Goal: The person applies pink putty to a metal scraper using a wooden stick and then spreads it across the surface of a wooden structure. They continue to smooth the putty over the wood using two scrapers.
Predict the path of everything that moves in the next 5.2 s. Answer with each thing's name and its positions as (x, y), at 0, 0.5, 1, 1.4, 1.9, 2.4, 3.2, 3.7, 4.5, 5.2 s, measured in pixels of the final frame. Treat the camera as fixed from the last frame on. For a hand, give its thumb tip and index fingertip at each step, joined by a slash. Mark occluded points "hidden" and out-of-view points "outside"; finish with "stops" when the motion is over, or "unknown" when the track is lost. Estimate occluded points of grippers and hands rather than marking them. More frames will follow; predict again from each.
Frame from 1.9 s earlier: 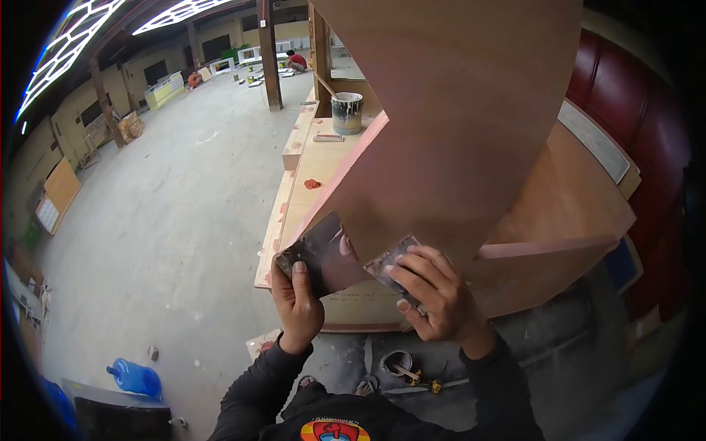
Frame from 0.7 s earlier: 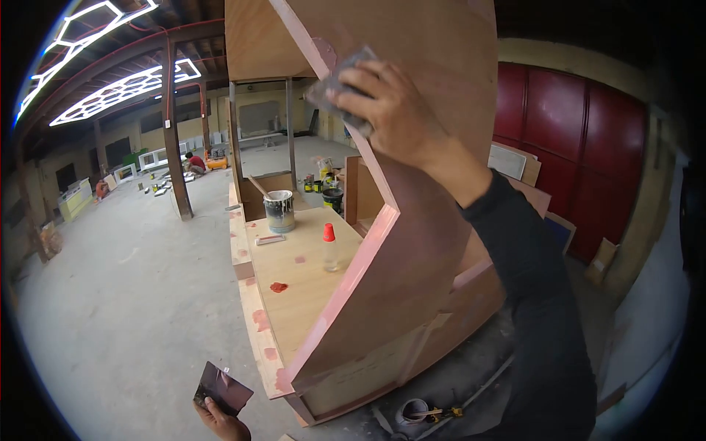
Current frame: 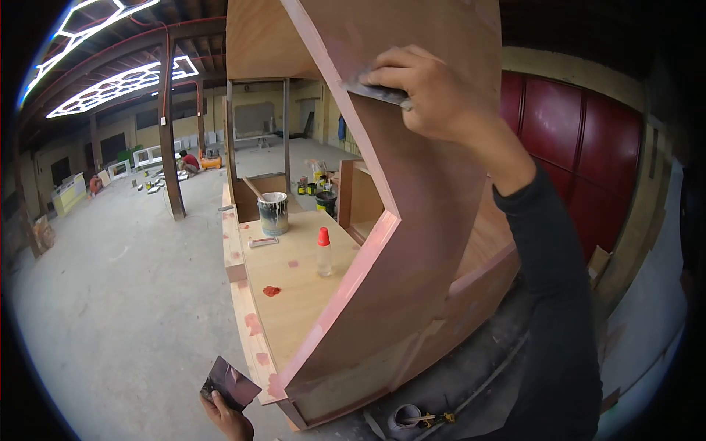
dark metal scraper with pink putty: (231, 384) (235, 389) (239, 392) (247, 390) (277, 386) (253, 407) (204, 393) (194, 411) (200, 406) (208, 400)
gray putty-stained metal scraper: (378, 92) (360, 46) (347, 27) (370, 71) (339, 305) (276, 411) (281, 391) outside outside outside
left hand: (212, 392)/(213, 384) (216, 396)/(217, 387) (222, 399)/(225, 390) (227, 397)/(225, 388) (264, 394)/(269, 380) (249, 416)/(254, 403) (192, 411)/(180, 400) (183, 422)/(177, 411) (188, 416)/(186, 407) (198, 414)/(192, 405)
right hand: (416, 95)/(376, 79) (377, 72)/(348, 52) (378, 32)/(339, 13) (395, 72)/(360, 59) (360, 321)/(328, 304) (287, 422)/(270, 414) (302, 403)/(277, 400) outside outside outside

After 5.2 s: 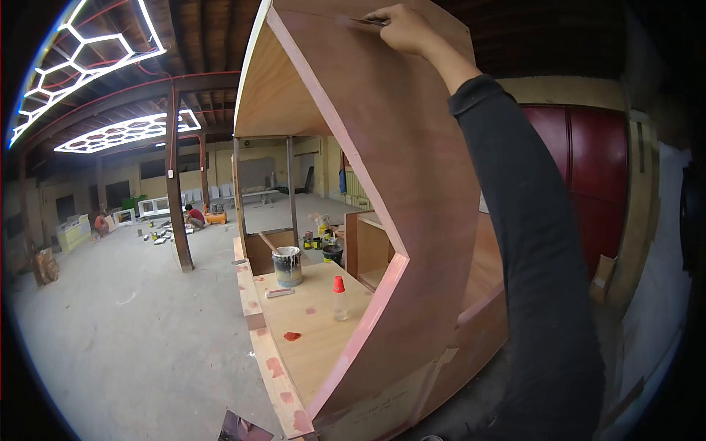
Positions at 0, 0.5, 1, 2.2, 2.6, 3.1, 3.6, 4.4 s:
dark metal scraper with pink putty: (243, 430) (244, 429) (254, 428) (285, 415) (275, 421) (338, 370) (311, 357) (264, 424)
gray putty-stained metal scraper: (370, 21) (360, 33) (354, 33) (373, 37) (372, 66) (368, 366) (371, 340) (326, 61)
left hand: outside/(225, 436) outside/(227, 434) (244, 440)/(236, 434) (278, 426)/(268, 419) (262, 431)/(260, 422) (326, 379)/(326, 366) (287, 378)/(278, 366) (252, 431)/(247, 423)
right hand: (384, 26)/(365, 17) (376, 25)/(360, 19) (382, 37)/(358, 35) (393, 43)/(368, 31) (392, 75)/(366, 66) (389, 376)/(369, 369) (393, 351)/(372, 349) (349, 61)/(331, 56)

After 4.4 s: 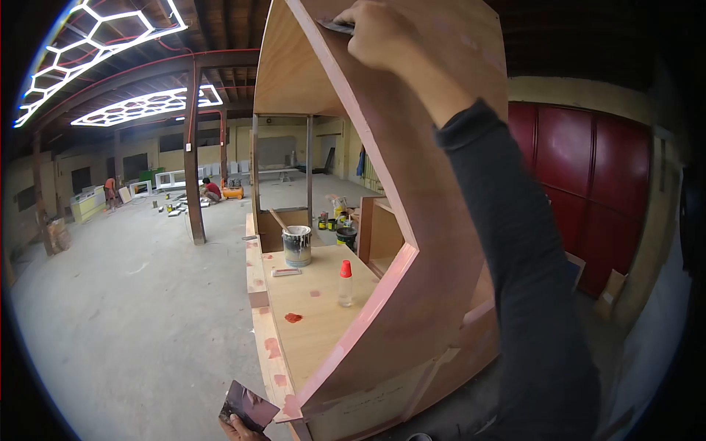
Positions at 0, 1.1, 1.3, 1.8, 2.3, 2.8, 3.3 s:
dark metal scraper with pink putty: (248, 408) (374, 370) (387, 326) (372, 284) (314, 381) (306, 378) (305, 372)
gray putty-stained metal scraper: (339, 26) (407, 373) (445, 334) (440, 290) (451, 21) (447, 27) hidden
left hand: (234, 415)/(231, 405) (356, 376)/(358, 366) (377, 334)/(367, 319) (353, 299)/(340, 283) (299, 389)/(298, 381) (291, 388)/(289, 380) (292, 385)/(286, 377)
right hand: (364, 28)/(345, 23) (416, 384)/(402, 369) (450, 346)/(439, 327) (459, 297)/(437, 291) (468, 29)/(449, 17) (461, 32)/(445, 22) (473, 22)/(453, 11)

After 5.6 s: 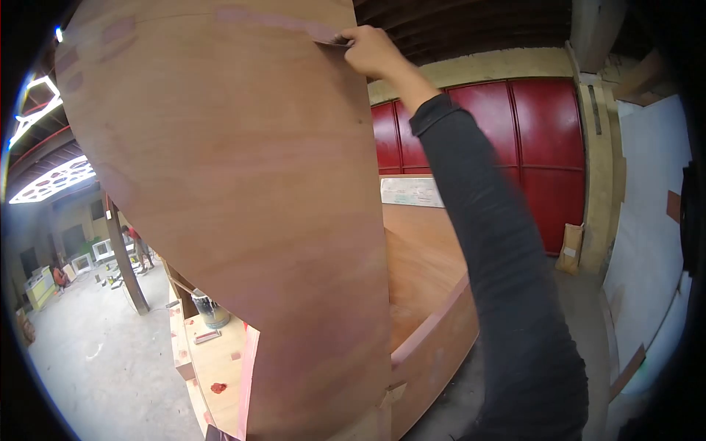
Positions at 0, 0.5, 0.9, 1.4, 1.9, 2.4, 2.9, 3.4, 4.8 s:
dark metal scraper with pink putty: hidden hidden hidden (270, 370) (220, 411) (228, 433) (289, 395) (315, 387) hidden
gray putty-stained metal scraper: hidden hidden hidden (297, 373) (372, 51) (314, 24) (333, 346) (392, 367) hidden

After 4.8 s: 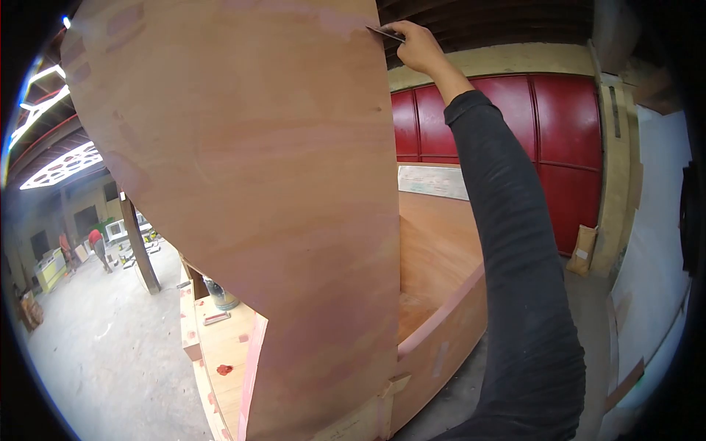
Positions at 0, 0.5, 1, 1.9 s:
gray putty-stained metal scraper: hidden hidden (432, 164) outside

